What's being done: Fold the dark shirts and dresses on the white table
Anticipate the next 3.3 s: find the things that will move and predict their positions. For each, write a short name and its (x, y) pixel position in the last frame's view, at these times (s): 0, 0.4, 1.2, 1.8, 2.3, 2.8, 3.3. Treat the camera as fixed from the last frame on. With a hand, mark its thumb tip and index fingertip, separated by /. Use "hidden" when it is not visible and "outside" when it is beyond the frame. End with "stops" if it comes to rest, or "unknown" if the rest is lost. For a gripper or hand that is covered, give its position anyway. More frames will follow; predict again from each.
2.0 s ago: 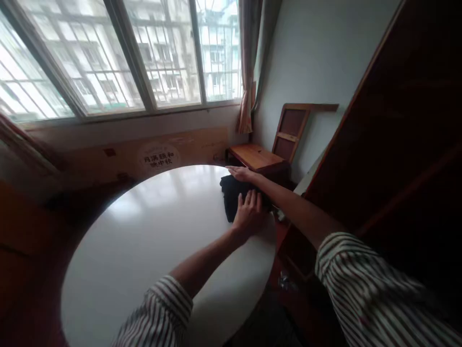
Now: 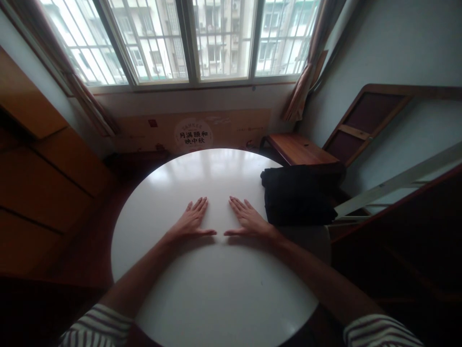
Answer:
left hand: (216, 234)/(210, 201) (216, 233)/(209, 202) (214, 235)/(209, 202) (215, 235)/(208, 202) (216, 235)/(209, 201) (215, 233)/(209, 202) (213, 223)/(210, 211)

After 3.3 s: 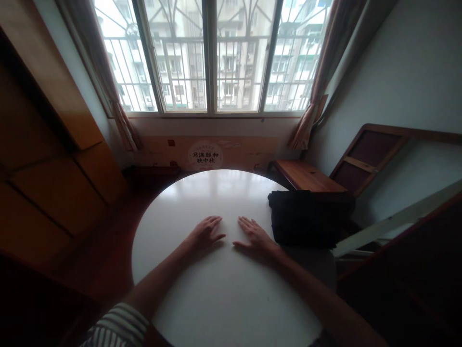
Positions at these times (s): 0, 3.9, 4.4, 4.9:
pile of dark clothes: (303, 219) (208, 213) (215, 232) (212, 215)
right hand: (235, 243)/(236, 223) (231, 204)/(224, 198) (263, 219)/(262, 211) (256, 194)/(257, 176)

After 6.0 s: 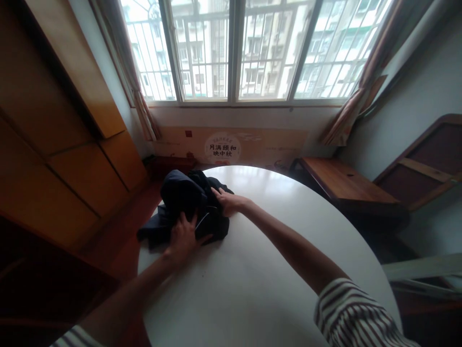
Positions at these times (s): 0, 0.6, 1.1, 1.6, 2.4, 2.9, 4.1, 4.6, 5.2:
pile of dark clothes: (188, 207) (190, 208) (205, 231) stops
navy short-sleeved button shirt: hidden hidden hidden hidden hidden hidden (180, 189) (209, 215) (265, 265)
left hand: (211, 231)/(197, 209) (208, 219)/(194, 209) (237, 242)/(225, 252) (245, 273)/(246, 231) (244, 286)/(245, 236) unknown
right hand: (224, 214)/(209, 189) (228, 209)/(226, 199) (298, 248)/(301, 259) (275, 278)/(276, 235) (274, 291)/(271, 239) (274, 290)/(271, 239) (292, 252)/(306, 266) (291, 248)/(304, 263) (320, 242)/(306, 219)

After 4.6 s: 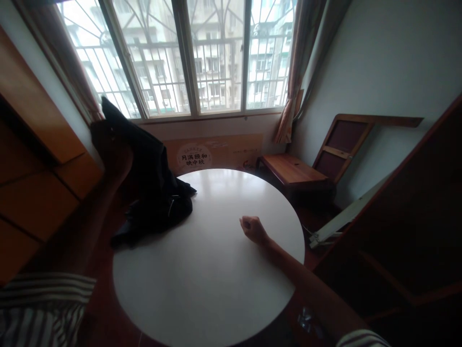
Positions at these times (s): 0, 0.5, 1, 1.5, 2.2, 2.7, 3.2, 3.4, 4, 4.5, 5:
navy short-sleeved button shirt: (174, 209) (214, 232) (209, 220) (204, 208) (212, 179) (216, 196) (231, 217) (232, 227) (236, 243) (239, 240) (238, 238)
right hand: (240, 221)/(249, 228) (251, 208)/(248, 198) (249, 210)/(247, 204) (242, 222)/(254, 193) (261, 148)/(263, 145) (238, 208)/(236, 205) unknown

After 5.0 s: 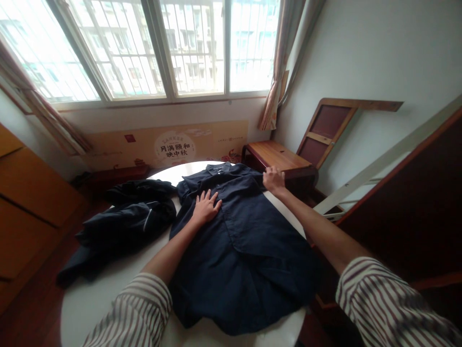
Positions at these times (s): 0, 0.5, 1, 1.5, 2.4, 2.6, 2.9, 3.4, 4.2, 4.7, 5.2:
navy short-sleeved button shirt: (232, 241) (236, 238) (229, 240) (230, 242) (232, 252) (233, 253) (231, 258) (227, 259) (229, 268) (224, 247) (222, 243)
left hand: (221, 201)/(217, 193) (213, 177)/(212, 174) (193, 182)/(186, 180) (175, 174)/(169, 172) (177, 328)/(191, 309) (176, 321)/(184, 317) (161, 330)/(171, 326) outside/(145, 345) outside (210, 194)/(209, 189) unknown
right hand: (265, 174)/(266, 174) (204, 260)/(201, 227) unknown

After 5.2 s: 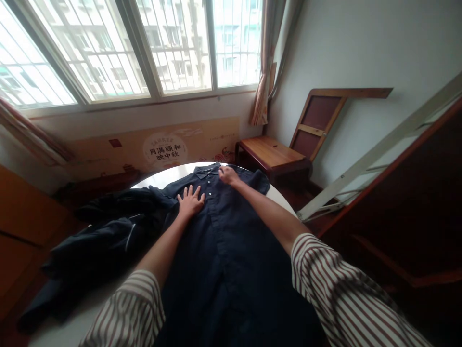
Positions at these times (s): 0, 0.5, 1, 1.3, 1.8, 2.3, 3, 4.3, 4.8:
right hand: (220, 173)/(220, 170) (265, 181)/(270, 180) (250, 165)/(251, 162) (248, 204)/(256, 190) (261, 205)/(262, 194) (251, 178)/(249, 175) (228, 180)/(230, 178) (196, 244)/(192, 228) (196, 247)/(190, 231)

